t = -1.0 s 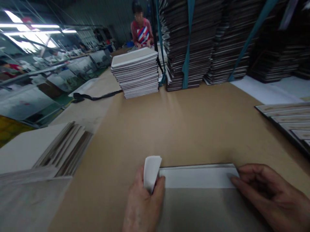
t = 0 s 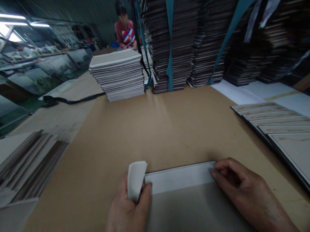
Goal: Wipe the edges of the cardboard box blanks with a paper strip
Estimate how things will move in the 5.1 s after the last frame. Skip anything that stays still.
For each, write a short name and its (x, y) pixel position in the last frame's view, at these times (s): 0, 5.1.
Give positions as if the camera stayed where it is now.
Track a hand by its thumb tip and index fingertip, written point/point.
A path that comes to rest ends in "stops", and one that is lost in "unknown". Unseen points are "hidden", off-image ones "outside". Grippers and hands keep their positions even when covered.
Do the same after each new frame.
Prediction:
bunch of white paper strips: (136, 180) outside
cardboard box blank: (186, 203) (112, 55)
cardboard box blank: (295, 151) outside
left hand: (147, 180)/(142, 180) outside
right hand: (215, 171)/(216, 171) outside

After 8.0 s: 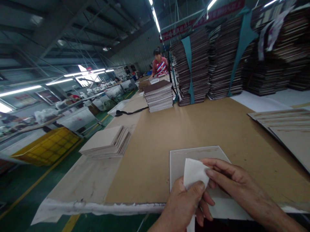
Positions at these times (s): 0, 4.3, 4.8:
bunch of white paper strips: (195, 180) (167, 150) (167, 151)
cardboard box blank: (206, 179) (191, 152) (191, 146)
left hand: (207, 181)/(211, 186) (173, 150)/(169, 150) (172, 150)/(168, 152)
right hand: (205, 169)/(202, 172) (219, 153)/(225, 152) (215, 148)/(220, 146)

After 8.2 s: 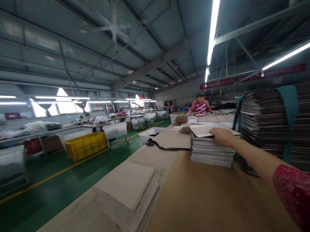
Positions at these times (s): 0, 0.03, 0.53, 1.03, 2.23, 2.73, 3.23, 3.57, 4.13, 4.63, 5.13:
cardboard box blank: (208, 131) (209, 131) (216, 129) stops

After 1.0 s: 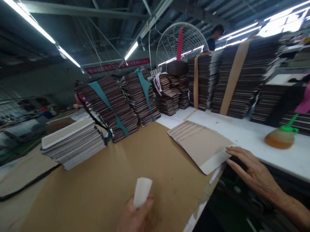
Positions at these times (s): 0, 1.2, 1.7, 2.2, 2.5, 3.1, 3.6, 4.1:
bunch of white paper strips: hidden (169, 185) outside outside outside outside outside outside
cardboard box blank: (206, 150) hidden hidden outside stops

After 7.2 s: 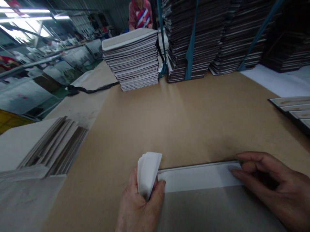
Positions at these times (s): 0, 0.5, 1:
bunch of white paper strips: (148, 174) (147, 178) (147, 183)
cardboard box blank: (203, 203) (205, 199) (213, 227)
right hand: (235, 170)/(238, 158) (235, 166)/(236, 159) (245, 189)/(231, 175)

